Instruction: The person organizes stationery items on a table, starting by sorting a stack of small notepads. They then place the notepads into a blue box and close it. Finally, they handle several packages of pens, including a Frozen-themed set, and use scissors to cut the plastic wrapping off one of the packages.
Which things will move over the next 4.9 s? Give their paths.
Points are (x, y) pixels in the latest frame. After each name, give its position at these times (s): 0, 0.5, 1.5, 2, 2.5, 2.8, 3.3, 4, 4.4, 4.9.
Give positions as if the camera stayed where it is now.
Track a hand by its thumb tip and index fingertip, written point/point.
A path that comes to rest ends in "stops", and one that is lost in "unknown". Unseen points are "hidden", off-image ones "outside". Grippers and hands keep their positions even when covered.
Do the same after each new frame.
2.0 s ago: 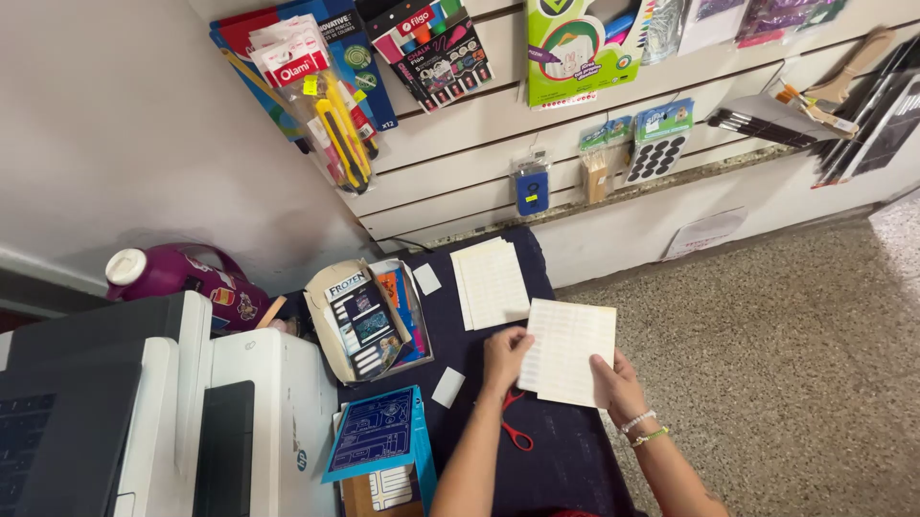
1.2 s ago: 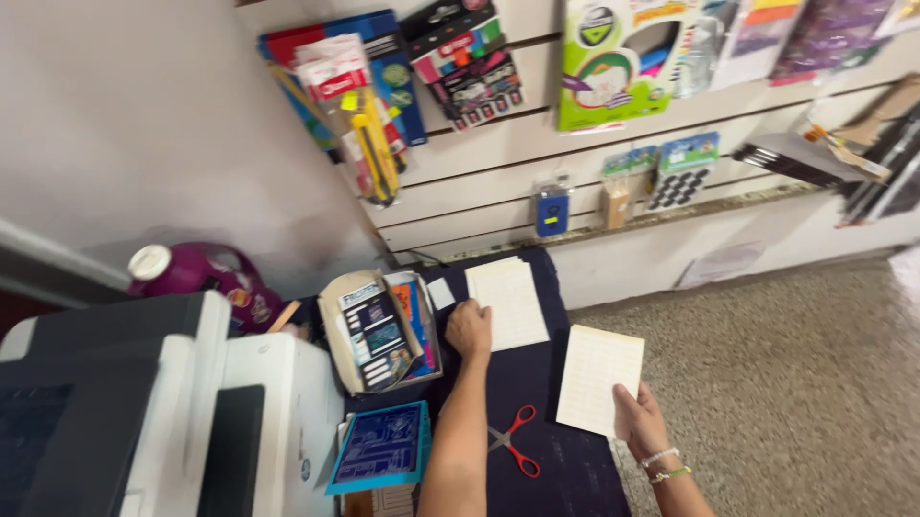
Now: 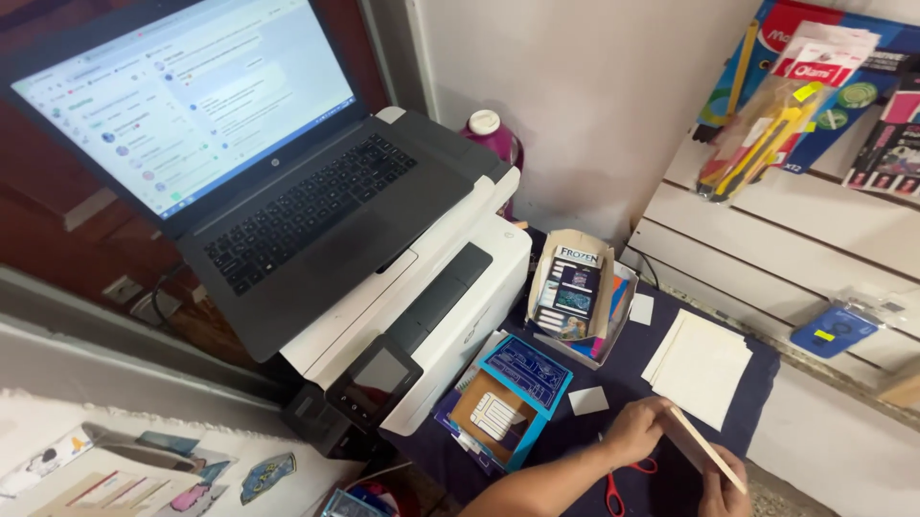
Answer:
stack of white label sheets: (704, 449) (709, 449) (732, 497) (728, 501) outside outside (742, 513) (732, 507) outside outside
white label sheet: hidden hidden hidden hidden hidden hidden hidden hidden (773, 490) (738, 381)
left hand: (665, 419)/(679, 412) (671, 419)/(681, 403) (700, 461)/(712, 447) (701, 465)/(695, 461) (676, 363)/(666, 368) (671, 358)/(657, 361) (700, 404)/(699, 403) (712, 475)/(710, 465) (707, 453)/(702, 452) (681, 359)/(675, 360)
right hand: (712, 456)/(706, 447) (711, 472)/(713, 460) (740, 510)/(743, 500) (746, 515)/(745, 502) outside outside outside/(766, 510) outside/(750, 507) outside/(759, 510) outside

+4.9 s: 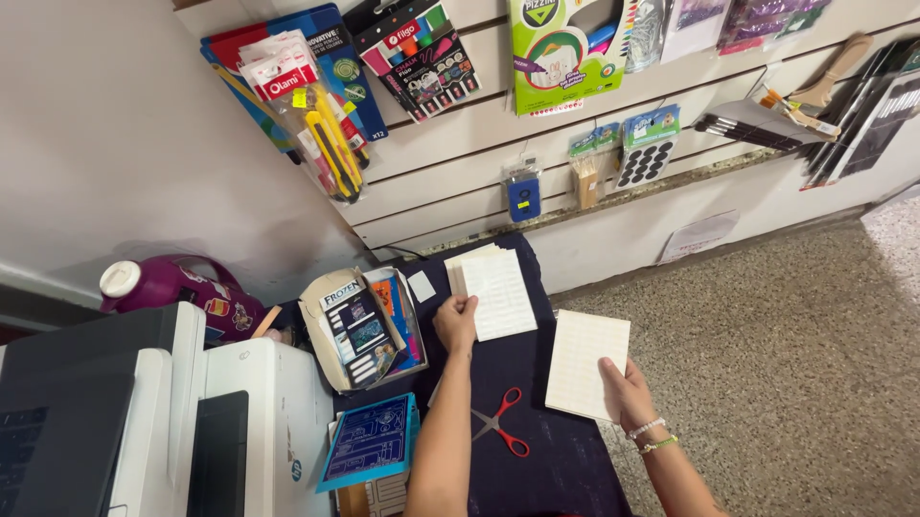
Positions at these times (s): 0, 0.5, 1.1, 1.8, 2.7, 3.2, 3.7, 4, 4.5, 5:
white label sheet: hidden hidden hidden hidden hidden hidden (520, 315) (489, 294) stops
left hand: (474, 298)/(472, 301) (465, 302)/(450, 290) (504, 315)/(493, 304) (544, 358)/(535, 349) (548, 356)/(539, 349) (545, 354)/(544, 347) (498, 318)/(493, 314) (467, 300)/(456, 295) (464, 300)/(454, 289) (482, 298)/(476, 286)
right hand: (603, 359)/(598, 346) (606, 360)/(602, 348) (594, 346)/(593, 345) (586, 347)/(586, 346) (583, 350)/(584, 348) (588, 349)/(588, 347) (600, 348)/(599, 347) (601, 350)/(600, 350) stops

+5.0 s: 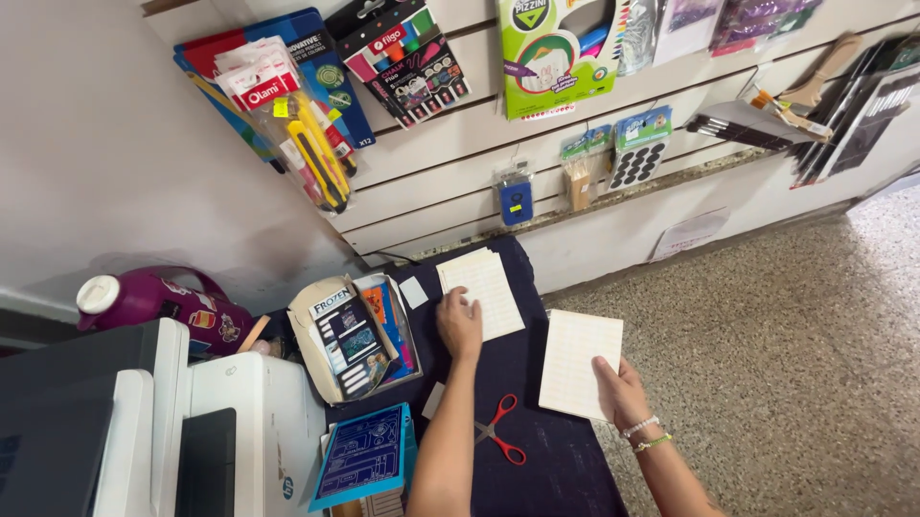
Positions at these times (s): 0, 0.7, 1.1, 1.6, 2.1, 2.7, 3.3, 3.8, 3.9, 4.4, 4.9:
white label sheet: hidden hidden hidden (570, 371) (529, 336) (482, 302) stops
left hand: (475, 302)/(468, 290) (548, 365)/(543, 359) (545, 366)/(543, 359) (538, 362)/(538, 361) (503, 331)/(498, 326) (454, 302)/(446, 304) (463, 302)/(453, 296) (545, 354)/(540, 350) (550, 361)/(543, 354) (550, 369)/(542, 365) (542, 366)/(538, 364)

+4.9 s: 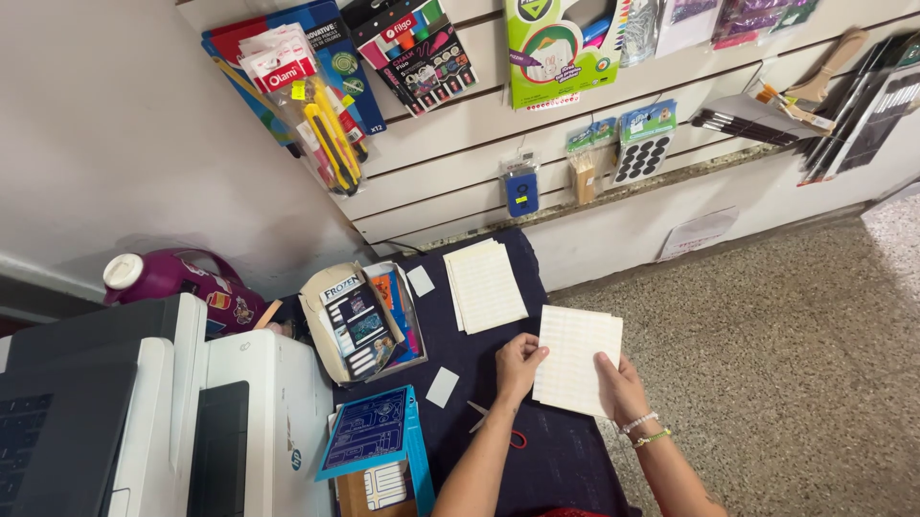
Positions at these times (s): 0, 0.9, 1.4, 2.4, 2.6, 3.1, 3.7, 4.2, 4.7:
pile of white label sheets: (484, 286) (484, 286) (487, 274) (482, 267) stops
white label sheet: (572, 358) (490, 281) (491, 280) (486, 273) (485, 274) (486, 274) (486, 274) hidden hidden
white label sheet: hidden hidden hidden hidden hidden hidden (575, 349) (502, 270) (486, 273)
left hand: (546, 348)/(542, 347) (469, 281)/(461, 281) (499, 290)/(468, 269) (500, 310)/(474, 283) (500, 309)/(474, 280) (558, 352)/(550, 343) (551, 347)/(544, 345) (480, 278)/(474, 276) (464, 278)/(454, 276)
right hand: (597, 355)/(591, 342) (608, 349)/(602, 341) (607, 347)/(603, 337) (601, 345)/(596, 336) (601, 343)/(596, 334) (601, 345)/(595, 337) (600, 348)/(596, 337) (612, 349)/(606, 343) (617, 347)/(610, 339)

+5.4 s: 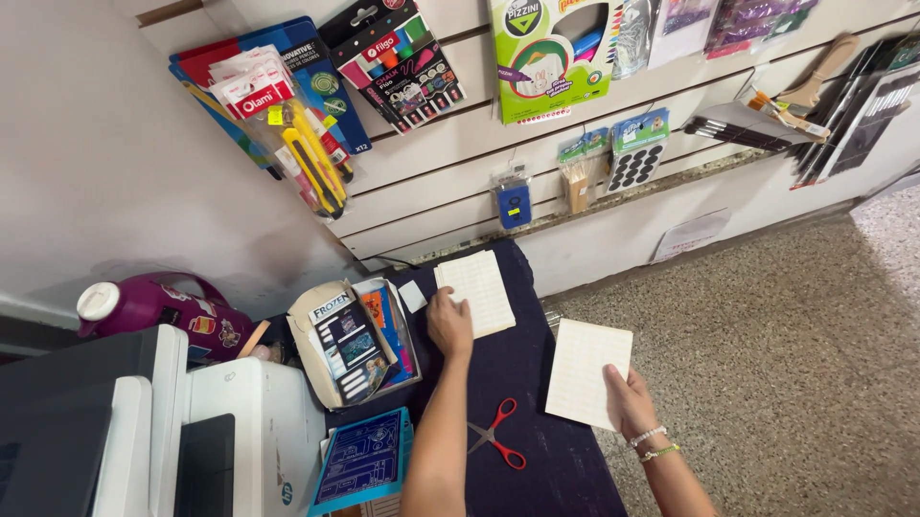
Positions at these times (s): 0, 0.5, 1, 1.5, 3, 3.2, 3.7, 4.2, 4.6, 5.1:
stack of white label sheets: (588, 373) (578, 375) (575, 381) (587, 383) (582, 371) (572, 370) (537, 351) (544, 351) (546, 353) (582, 368)
white label sheet: hidden hidden hidden (547, 355) (475, 294) (475, 297) (475, 297) (475, 297) (475, 297) hidden
left hand: (463, 301)/(454, 290) (550, 367)/(540, 358) (547, 376)/(540, 373) (523, 353)/(520, 352) (459, 297)/(449, 290) (506, 320)/(502, 312) (513, 347)/(511, 342) (517, 354)/(508, 339) (516, 353)/(511, 347) (476, 315)/(470, 316)
right hand: (607, 367)/(600, 360) (596, 366)/(588, 359) (593, 373)/(586, 364) (600, 372)/(594, 362) (601, 365)/(594, 354) (590, 363)/(585, 356) (555, 351)/(550, 346) (562, 354)/(560, 340) (562, 354)/(562, 343) (598, 370)/(594, 364)

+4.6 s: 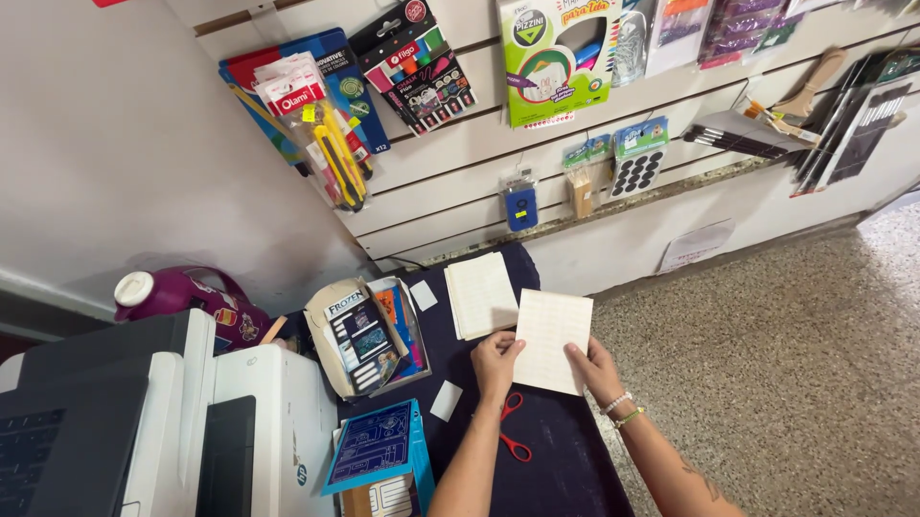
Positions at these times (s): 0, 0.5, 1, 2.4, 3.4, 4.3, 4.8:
stack of white label sheets: (552, 342) (586, 358) (591, 360) (569, 360) (580, 361) stops
white label sheet: hidden (507, 300) (484, 289) (479, 291) (479, 291) hidden hidden
white label sheet: hidden hidden hidden hidden (528, 321) (482, 291) (482, 291)
left hand: (524, 341)/(518, 336) (485, 307)/(480, 309) (464, 296)/(456, 309) (541, 365)/(533, 355) (503, 328)/(501, 327) (460, 300)/(458, 309) (462, 300)/(457, 310)
right hand: (567, 343)/(567, 334) (602, 360)/(599, 355) (607, 362)/(604, 356) (583, 354)/(582, 349) (592, 351)/(591, 348) stops

